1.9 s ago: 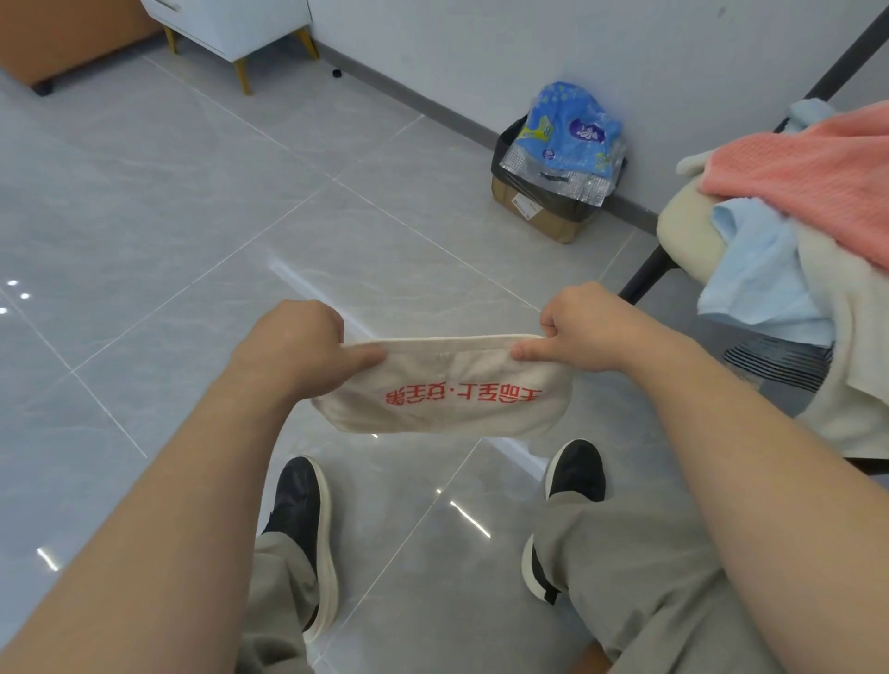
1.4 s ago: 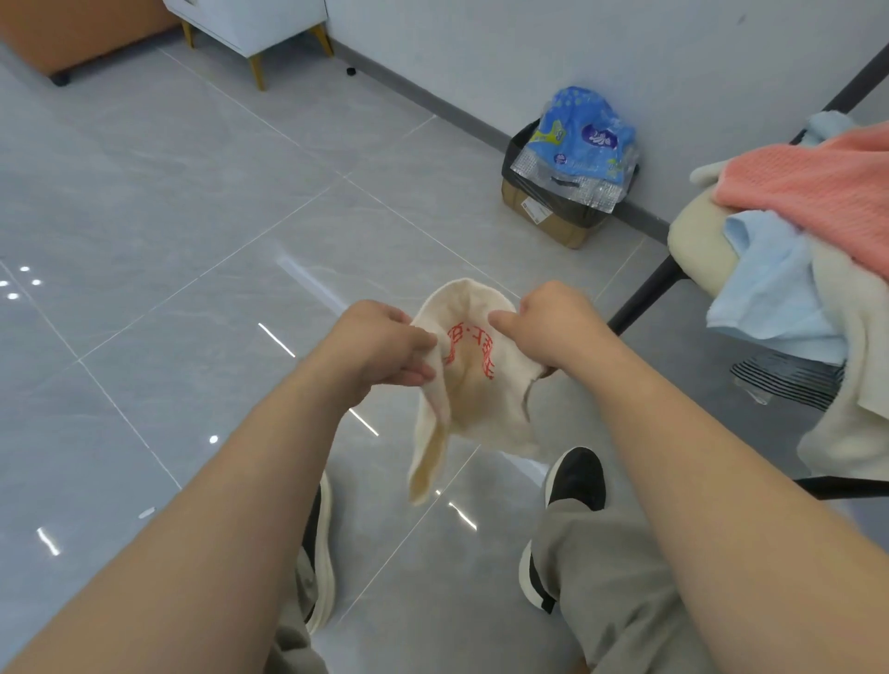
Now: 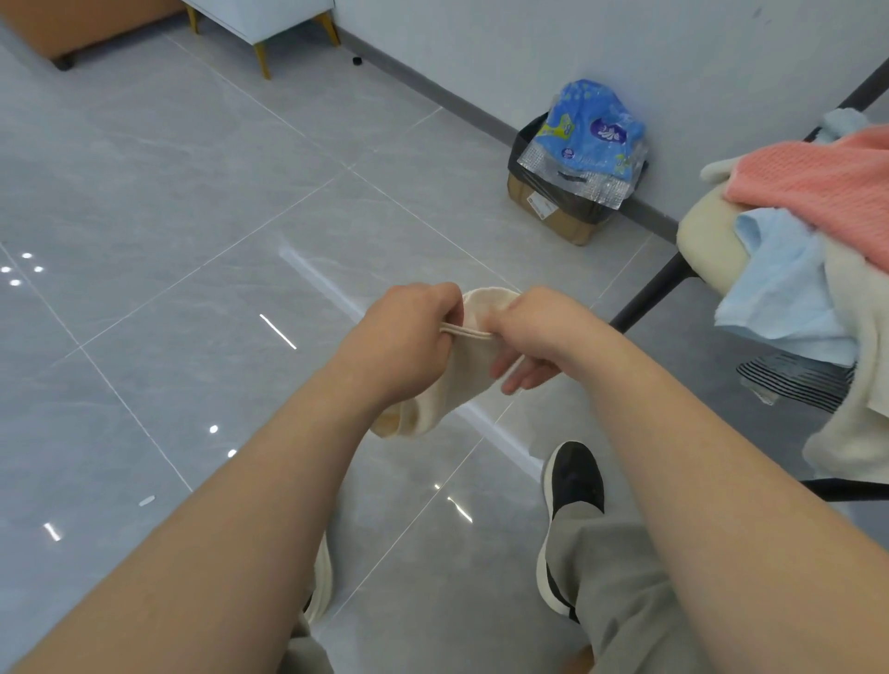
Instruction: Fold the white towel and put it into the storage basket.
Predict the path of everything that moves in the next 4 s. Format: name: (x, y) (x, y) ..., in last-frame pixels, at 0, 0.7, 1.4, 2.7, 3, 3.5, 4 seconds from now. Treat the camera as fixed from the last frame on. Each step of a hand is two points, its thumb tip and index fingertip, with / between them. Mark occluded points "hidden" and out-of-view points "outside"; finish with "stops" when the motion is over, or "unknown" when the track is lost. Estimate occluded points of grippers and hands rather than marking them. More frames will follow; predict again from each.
white towel with red lettering: (456, 370) (465, 375) (462, 354) (486, 351) (476, 343) (496, 344) (499, 328)
left hand: (440, 323)/(453, 324) (405, 348)/(409, 344) (412, 307)/(411, 273) (401, 422)/(388, 396) (415, 398)/(385, 366) (380, 407)/(385, 395) (467, 467)/(424, 397)
right hand: (491, 326)/(495, 357) (529, 311)/(522, 318) (542, 314)/(512, 315) (519, 294)/(507, 282) (530, 285)/(519, 267) (576, 274)/(565, 260) (556, 264)/(544, 254)

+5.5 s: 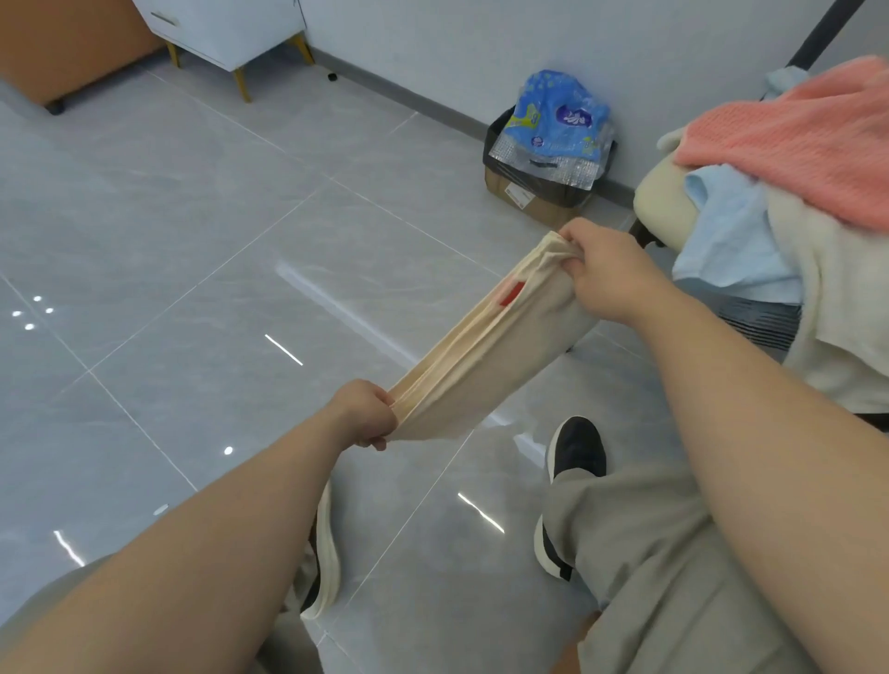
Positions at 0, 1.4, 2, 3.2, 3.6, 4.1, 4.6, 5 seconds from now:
white towel with red lettering: (483, 350) (464, 341) (445, 258) (470, 297) (454, 280) (448, 270) (449, 293) (453, 315)
left hand: (376, 422)/(394, 422) (361, 371)/(358, 350) (255, 202)/(267, 224) (359, 253)/(349, 217) (325, 255)/(335, 241) (333, 242)/(325, 207) (346, 271)/(328, 239) (398, 297)/(384, 242)
right hand: (567, 256)/(560, 250) (585, 287)/(582, 277) (604, 162)/(610, 197) (581, 221)/(572, 212) (576, 237)/(568, 207) (567, 216)/(563, 194) (548, 248)/(544, 209) (507, 251)/(485, 228)

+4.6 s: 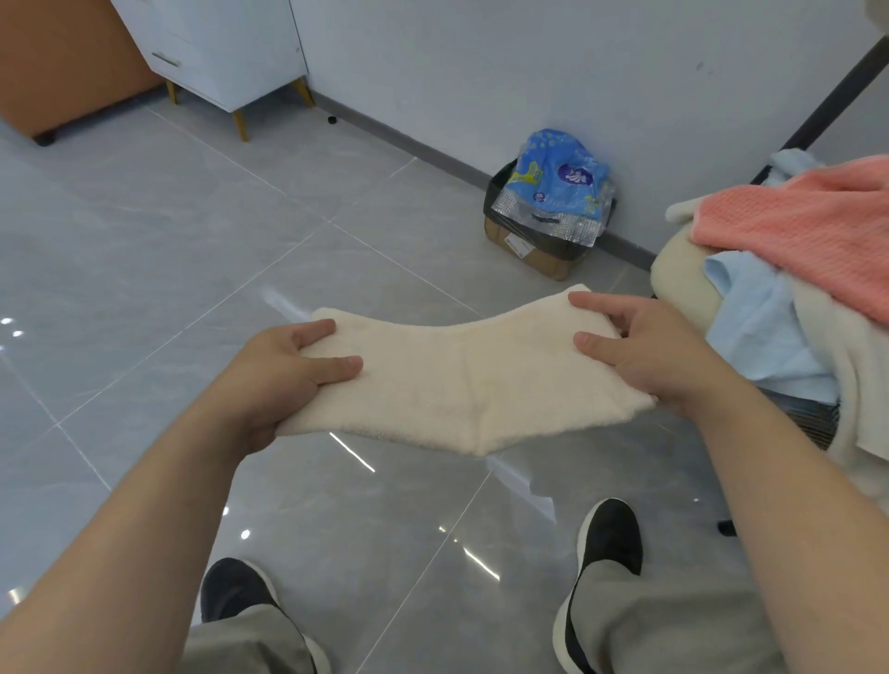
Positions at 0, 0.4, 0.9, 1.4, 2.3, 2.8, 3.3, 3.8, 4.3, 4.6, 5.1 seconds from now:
white towel with red lettering: (469, 384) (474, 409) (463, 425) (455, 411) (440, 476) (401, 435) outside outside outside outside outside
left hand: (361, 363)/(339, 321) (416, 389)/(400, 326) (466, 390)/(482, 341) (451, 433)/(489, 347) (385, 436)/(395, 424) (374, 435)/(372, 422) (25, 458)/(6, 531) outside outside outside outside
right hand: (574, 337)/(568, 295) (533, 343)/(508, 315) (471, 386)/(457, 348) (477, 394)/(466, 347) (491, 461)/(487, 452) (457, 459)/(465, 452) (297, 470)/(282, 505) outside outside outside outside

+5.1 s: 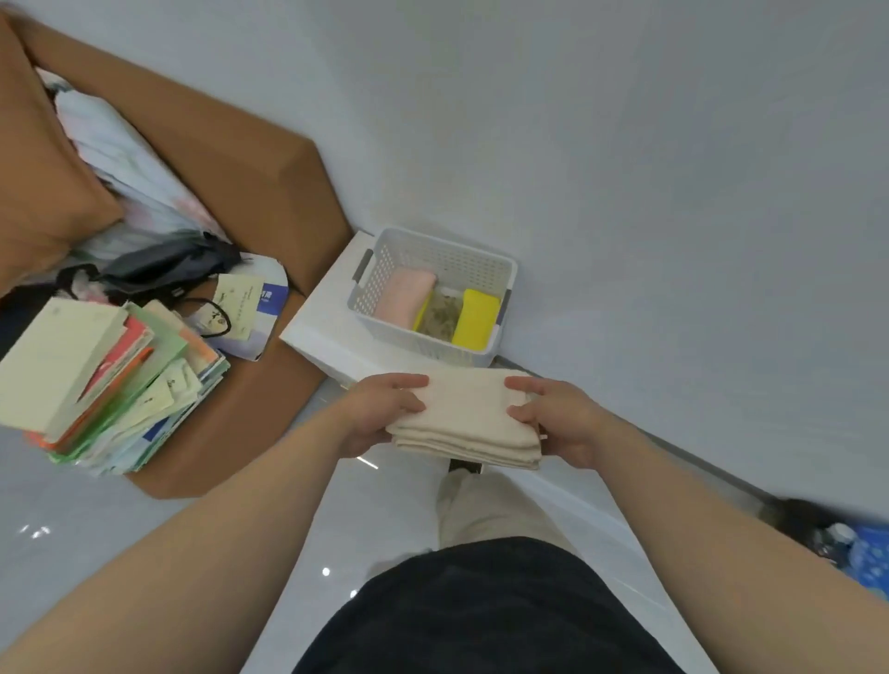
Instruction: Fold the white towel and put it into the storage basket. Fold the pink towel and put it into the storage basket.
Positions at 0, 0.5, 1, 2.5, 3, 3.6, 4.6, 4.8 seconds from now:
white towel with red lettering: (465, 414) (440, 268) (440, 287) (434, 278) (479, 277) hidden hidden hidden
left hand: (421, 405)/(433, 383) (414, 295)/(431, 267) (417, 318)/(439, 286) (404, 310)/(424, 282) (573, 363)/(571, 362) outside outside outside
right hand: (509, 413)/(502, 385) (469, 291)/(484, 267) (466, 326)/(481, 293) (465, 319)/(474, 309) (642, 417)/(647, 392) outside outside outside

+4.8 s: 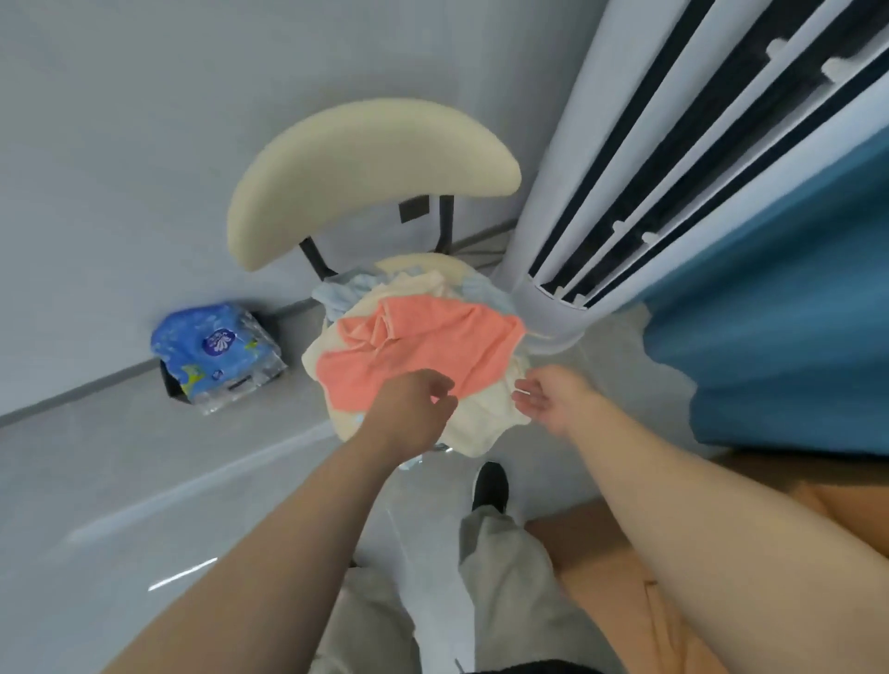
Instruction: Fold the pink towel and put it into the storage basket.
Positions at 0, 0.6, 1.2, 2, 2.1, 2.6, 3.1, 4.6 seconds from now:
coral pink towel: (421, 343) (399, 325) (346, 462) (304, 508) (293, 510) (318, 506) (330, 490) (348, 483)
left hand: (451, 393)/(450, 381) (478, 419)/(465, 395) (431, 602)/(376, 612) (308, 618)/(308, 612) (292, 626)/(300, 617) (288, 644)/(290, 631) (316, 594)/(287, 601) (343, 585)/(347, 596)
right hand: (529, 381)/(522, 379) (488, 338)/(491, 336) (388, 623)/(366, 624) (303, 587)/(289, 589) (292, 573)/(279, 576) (326, 532)/(321, 525) (339, 532)/(317, 523) (328, 501)/(339, 475)

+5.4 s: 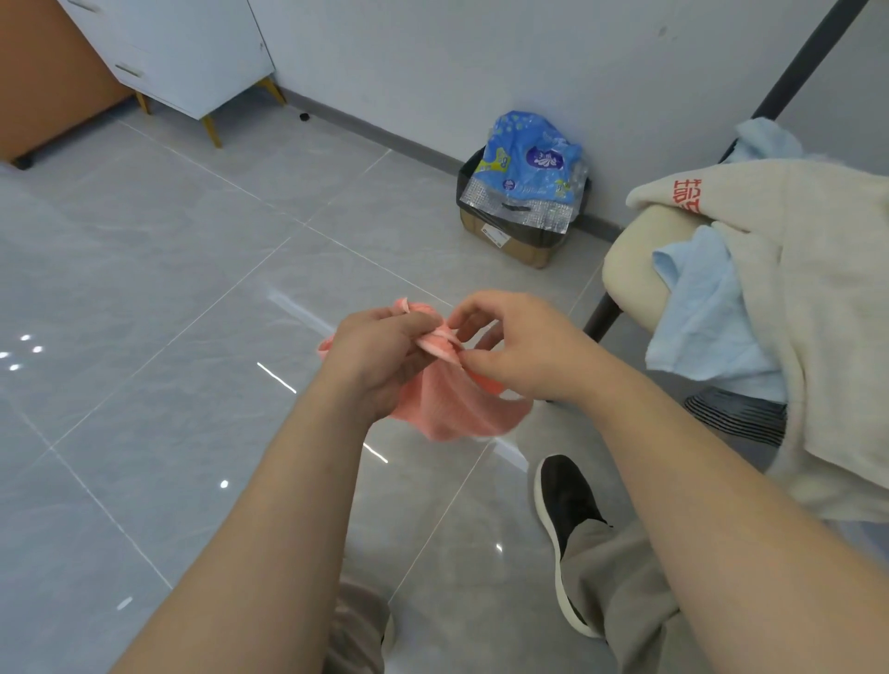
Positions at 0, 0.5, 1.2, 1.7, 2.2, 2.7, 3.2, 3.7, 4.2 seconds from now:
coral pink towel: (447, 386) (468, 379) (456, 383) (476, 387) (451, 398) (469, 392) (473, 401) (470, 393) (470, 411)
left hand: (437, 325)/(437, 324) (444, 320)/(437, 321) (437, 322)/(431, 320) (462, 315)/(459, 312) (468, 341)/(458, 334) (445, 329)/(461, 328) (446, 345)/(458, 336) (443, 301)/(454, 300) (480, 347)/(476, 333)
right hand: (453, 355)/(446, 332) (459, 322)/(451, 323) (470, 333)/(457, 328) (478, 311)/(464, 310) (485, 325)/(472, 323) (478, 320)/(478, 321) (475, 337)/(476, 341) (483, 356)/(499, 346) (490, 348)/(487, 365)

